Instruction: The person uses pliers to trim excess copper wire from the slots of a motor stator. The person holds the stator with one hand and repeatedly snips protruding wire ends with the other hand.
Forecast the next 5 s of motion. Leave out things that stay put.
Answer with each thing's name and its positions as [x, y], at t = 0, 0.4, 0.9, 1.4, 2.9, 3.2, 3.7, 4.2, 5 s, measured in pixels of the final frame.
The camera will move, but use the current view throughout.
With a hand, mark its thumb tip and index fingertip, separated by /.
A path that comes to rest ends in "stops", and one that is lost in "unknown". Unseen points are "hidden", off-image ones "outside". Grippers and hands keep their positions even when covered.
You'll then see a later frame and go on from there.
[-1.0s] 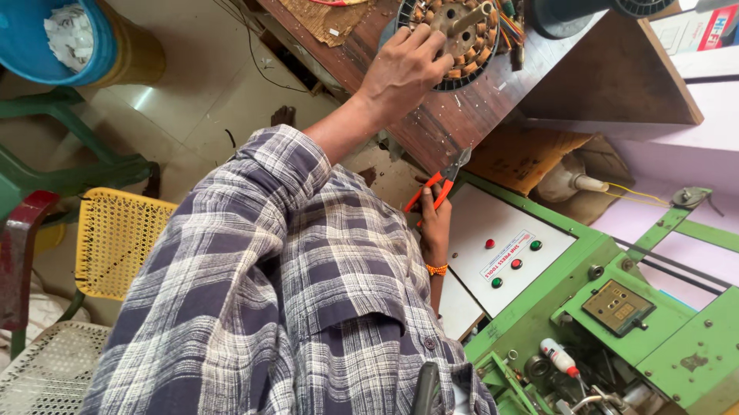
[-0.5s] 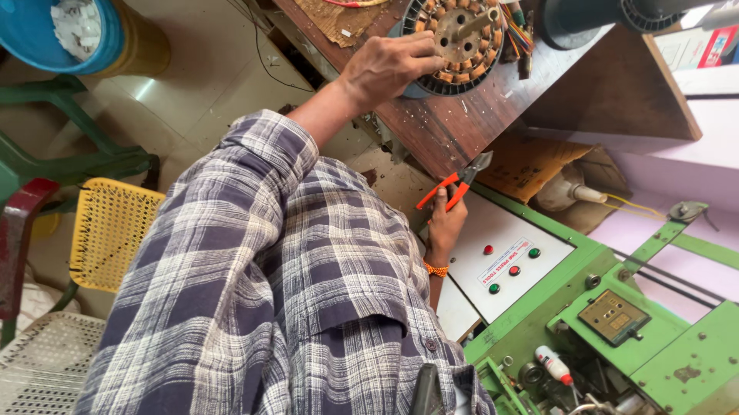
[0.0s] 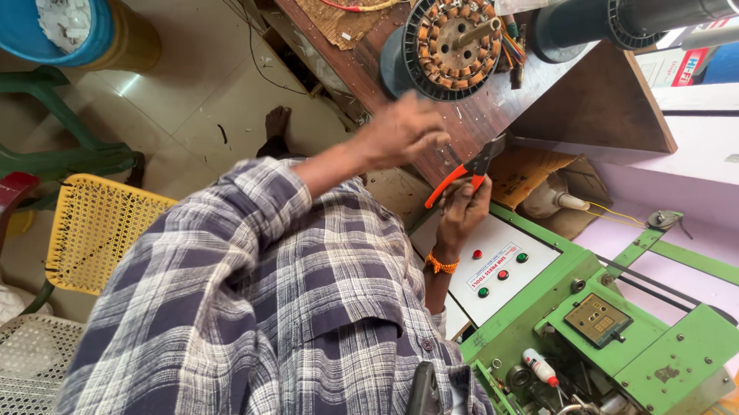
orange-handled cutting pliers: [477, 166] [467, 150] [443, 130] [441, 122] [438, 107] [439, 106] [437, 108] [428, 103] [438, 111]
left hand: [448, 137]/[442, 137] [443, 150]/[451, 180] [409, 100]/[396, 95] [431, 87]/[456, 63] [425, 88]/[449, 69] [423, 96]/[449, 60] [379, 160]/[379, 158] [429, 49]/outside [451, 45]/outside
right hand: [472, 182]/[467, 168] [466, 164]/[475, 144] [447, 153]/[448, 140] [446, 145]/[445, 132] [444, 139]/[435, 134] [448, 137]/[435, 132] [444, 133]/[414, 122] [431, 124]/[390, 117] [420, 124]/[419, 135]

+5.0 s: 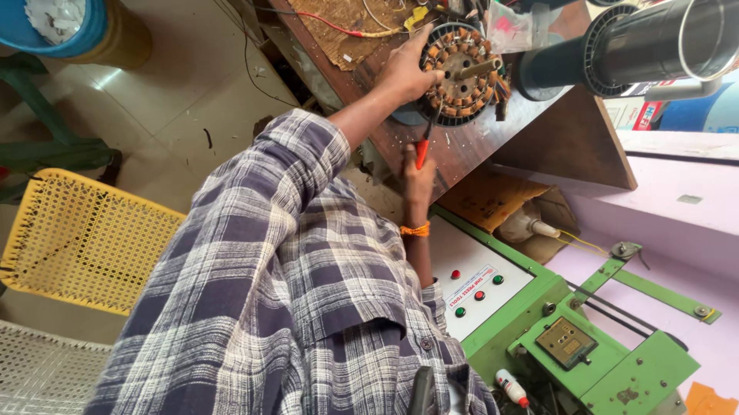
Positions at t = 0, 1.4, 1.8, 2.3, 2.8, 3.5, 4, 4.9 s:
orange-handled cutting pliers: [427, 135] [458, 198] [491, 197] [467, 172] [436, 145] [431, 138] [436, 139] [441, 138]
copper-wound motor stator with shaft: [460, 74] [461, 78] [461, 78] [461, 78] [459, 77] [467, 87] stops
left hand: [443, 75]/[429, 16] [438, 160]/[443, 136] [466, 202]/[449, 224] [427, 155]/[406, 174] [447, 87]/[433, 29] [450, 96]/[466, 34] [451, 96]/[463, 32] [374, 170]/[368, 162]
right hand: [410, 145]/[408, 156] [461, 211]/[444, 204] [484, 214]/[464, 199] [464, 198]/[474, 178] [444, 169]/[445, 150] [437, 164]/[424, 156] [435, 169]/[433, 159] [450, 169]/[439, 157]

